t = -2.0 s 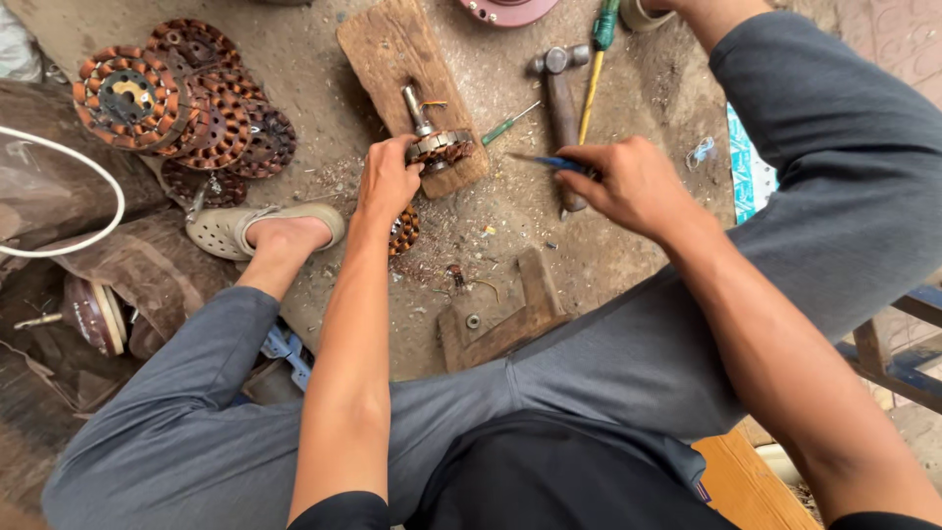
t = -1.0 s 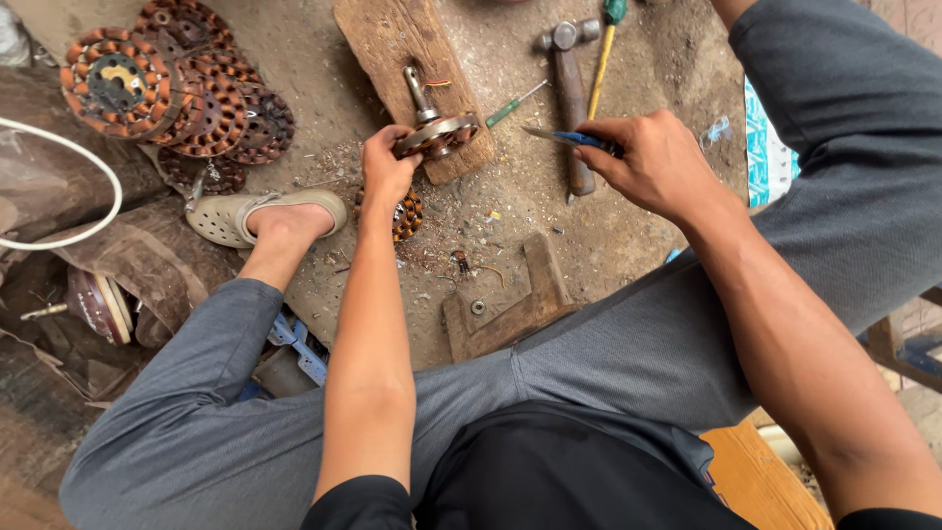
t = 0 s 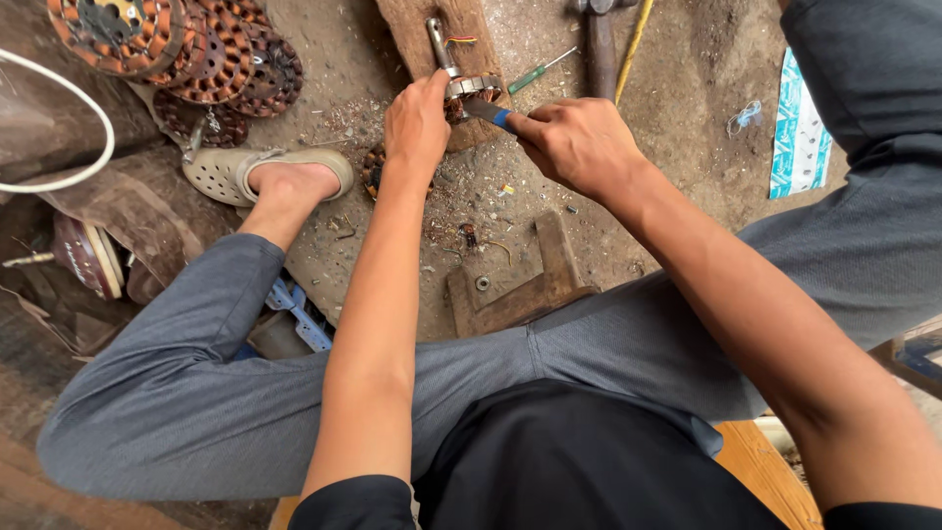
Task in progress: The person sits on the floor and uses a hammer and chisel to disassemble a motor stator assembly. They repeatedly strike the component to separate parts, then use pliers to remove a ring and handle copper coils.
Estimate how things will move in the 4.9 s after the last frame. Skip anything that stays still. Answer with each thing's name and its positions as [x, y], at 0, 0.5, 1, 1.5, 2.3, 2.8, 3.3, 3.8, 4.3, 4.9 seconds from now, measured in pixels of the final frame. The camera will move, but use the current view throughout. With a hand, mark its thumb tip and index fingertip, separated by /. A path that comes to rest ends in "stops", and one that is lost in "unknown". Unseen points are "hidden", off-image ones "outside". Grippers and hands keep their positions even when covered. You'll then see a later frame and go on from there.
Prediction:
copper-wound stator with steel shaft: [465, 90] [450, 76] [468, 110] [472, 105] [467, 100] [467, 100] [484, 102] [477, 92] [488, 93] [491, 95]
blue-handled chisel blade: [497, 115] [486, 127] [476, 137] [478, 124] [402, 70] [418, 98] [459, 83] [497, 85] [487, 113] [493, 129]
ball-peen hammer: [601, 56] [601, 56] [604, 55] [619, 78] [621, 57] [507, 125] stops
left hand: [430, 103]/[445, 78] [478, 119]/[470, 69] [466, 143]/[477, 83] [467, 137]/[469, 85] [429, 57]/[445, 53] [433, 96]/[427, 85] [464, 99]/[448, 82] [480, 114]/[475, 87] [454, 96]/[470, 65] [489, 114]/[476, 58]
right hand: [511, 132]/[501, 113] [474, 106]/[485, 106] [562, 74]/[622, 52] [607, 97]/[584, 136] [603, 98]/[625, 111] [509, 119]/[495, 71] [510, 99]/[492, 75] [500, 97]/[497, 80] [527, 148]/[495, 133] [532, 186]/[503, 151]

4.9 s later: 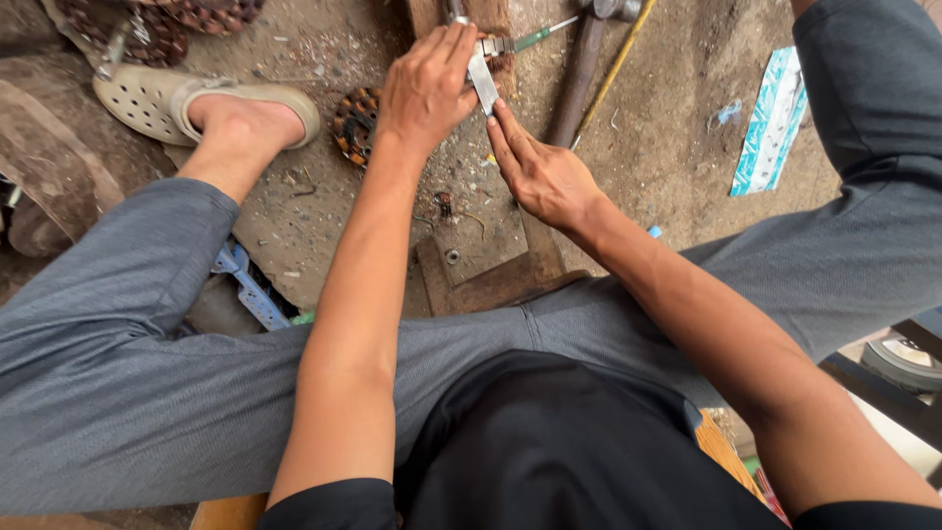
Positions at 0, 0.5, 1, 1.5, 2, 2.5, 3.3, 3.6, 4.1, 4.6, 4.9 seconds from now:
copper-wound stator with steel shaft: [489, 50] [488, 46] [477, 48] [471, 54] [469, 71] [461, 48] [473, 58] [483, 60] [476, 48] [481, 49] [484, 47]
blue-handled chisel blade: [486, 88] [482, 81] [484, 31] [467, 70] [458, 97] [469, 95] [486, 93] [457, 21] [443, 3] [447, 18] [466, 27]
ball-peen hammer: [581, 71] [581, 71] [581, 71] [581, 71] [626, 15] [606, 129] [645, 99] [627, 137] [694, 148] [666, 145] [656, 145]
left hand: [483, 71]/[480, 3] [483, 61]/outside [466, 59]/[475, 29] [448, 67]/[479, 39] [440, 93]/[473, 50] [462, 76]/[486, 38] [466, 75]/[491, 43] [474, 74]/[469, 52] [472, 45]/[466, 24] [474, 50]/[473, 21] [480, 55]/[472, 33]
right hand: [519, 158]/[494, 115] [498, 150]/[487, 105] [478, 42]/[477, 23] [543, 43]/[527, 9] [564, 70]/[596, 88] [611, 210]/[630, 184] [644, 208]/[653, 196] [649, 229]/[670, 226] [663, 228]/[662, 236] [653, 226]/[657, 236] [647, 228]/[653, 237]

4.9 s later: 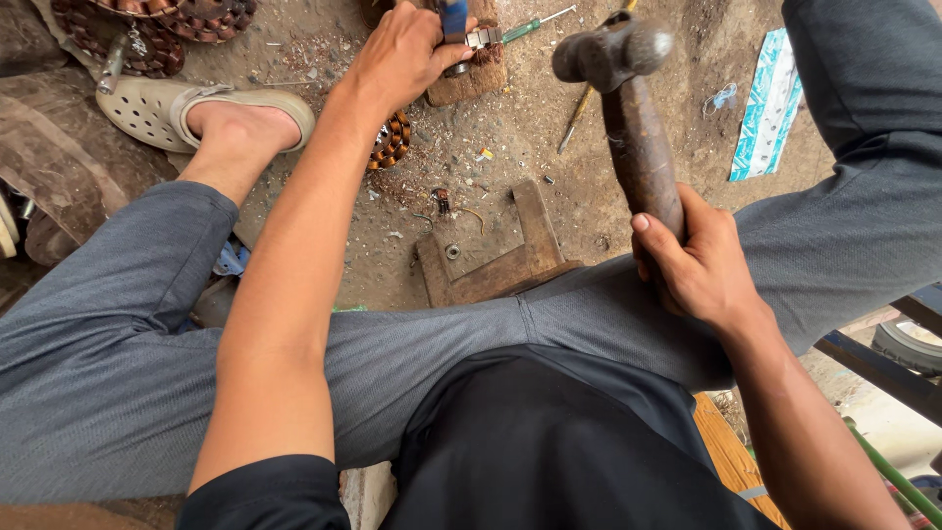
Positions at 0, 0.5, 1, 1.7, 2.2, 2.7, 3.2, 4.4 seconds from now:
copper-wound stator with steel shaft: [474, 43] [463, 49] [474, 54] [459, 48] [466, 44] [467, 50] [468, 49] [450, 51]
blue-handled chisel blade: [455, 24] [472, 56] [487, 85] [489, 88] [494, 91] [500, 87] [490, 71] hidden
ball-peen hammer: [636, 135] [559, 141] [618, 181] [566, 107] [574, 124] [577, 114] [651, 94] [697, 138]
left hand: [470, 51]/[461, 29] [448, 77]/[481, 42] [459, 81]/[492, 56] [467, 78]/[487, 49] [470, 75]/[492, 41] [471, 69]/[497, 47] [475, 64]/[496, 37] unknown
right hand: [639, 217]/[646, 226] [594, 206]/[616, 192] [613, 219]/[625, 174] [602, 199]/[614, 170] [609, 204]/[626, 162] [618, 189]/[644, 160] [656, 192]/[666, 184] [696, 179]/[655, 206]

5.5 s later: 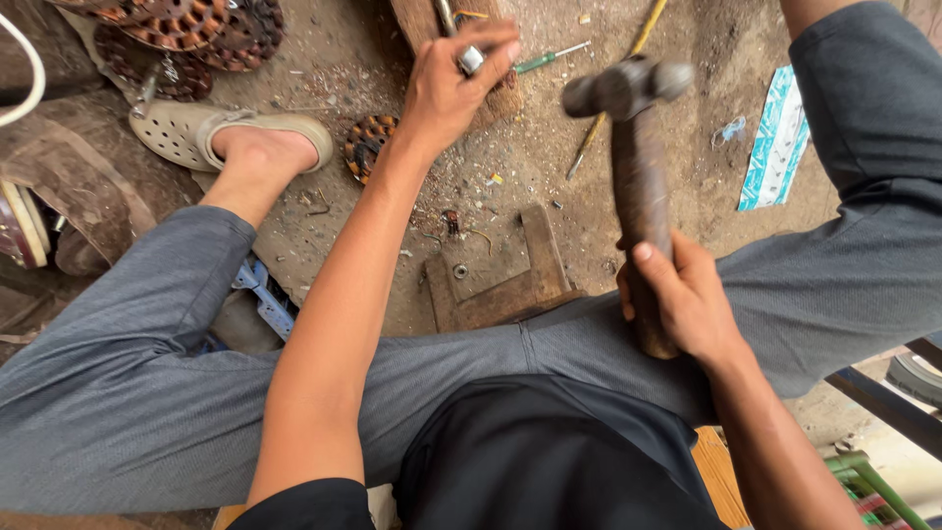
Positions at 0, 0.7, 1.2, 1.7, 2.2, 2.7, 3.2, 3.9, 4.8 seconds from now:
blue-handled chisel blade: [469, 60] [491, 75] [504, 84] [505, 80] [457, 21] [432, 67] [474, 87] [483, 87] [477, 82]
ball-peen hammer: [639, 174] [568, 155] [585, 156] [603, 145] [705, 128] [684, 129] [631, 141] [542, 154] [618, 59]
left hand: [514, 49]/[514, 24] [501, 89]/[503, 39] [486, 96]/[500, 51] [498, 86]/[498, 43] [481, 18]/[459, 34] [460, 81]/[459, 63] [452, 80]/[479, 76] [458, 85]/[500, 59] [470, 87]/[481, 59]
right hand: [641, 246]/[627, 253] [598, 228]/[623, 203] [601, 218]/[630, 212] [605, 221]/[623, 210] [691, 199]/[659, 212] [685, 175]/[646, 197] [635, 217]/[639, 215] [590, 226]/[608, 198] [579, 73]/[621, 78]

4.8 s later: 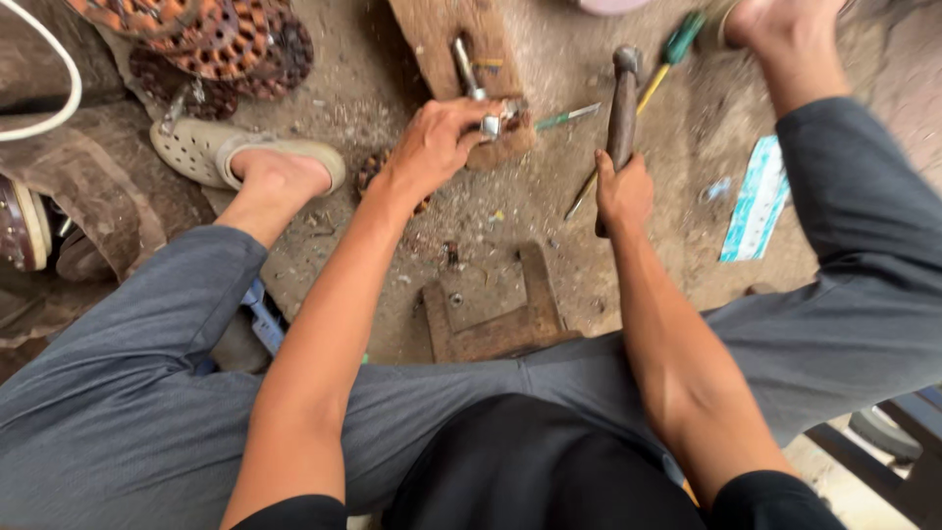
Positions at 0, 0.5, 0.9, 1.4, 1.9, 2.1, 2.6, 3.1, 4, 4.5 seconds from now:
copper-wound stator with steel shaft: [496, 113] [500, 122] [504, 135] [498, 134] [505, 129] [498, 124] [503, 112] [509, 111] [522, 107] [504, 103]
blue-handled chisel blade: [490, 127] [511, 125] [522, 162] [505, 113] [559, 174] [530, 150] [520, 125] [552, 141] [521, 156] [516, 151]
ball-peen hammer: [623, 121] [574, 108] stops
left hand: [483, 130]/[497, 106] [463, 55]/[485, 76] [443, 76]/[469, 90] [445, 78]/[466, 94] [449, 84]/[464, 92] [452, 125]/[462, 106] [474, 128]/[474, 91] [479, 125]/[483, 90] [491, 122]/[505, 90] [465, 116]/[476, 85]
right hand: [585, 128]/[622, 135] [498, 136]/[497, 103] [540, 180]/[532, 153] [503, 96]/[510, 81] [584, 208]/[582, 186] [567, 185]/[548, 165] [563, 125]/[540, 103] [563, 155]/[564, 147] [536, 154]/[532, 161] [546, 192]/[523, 153]

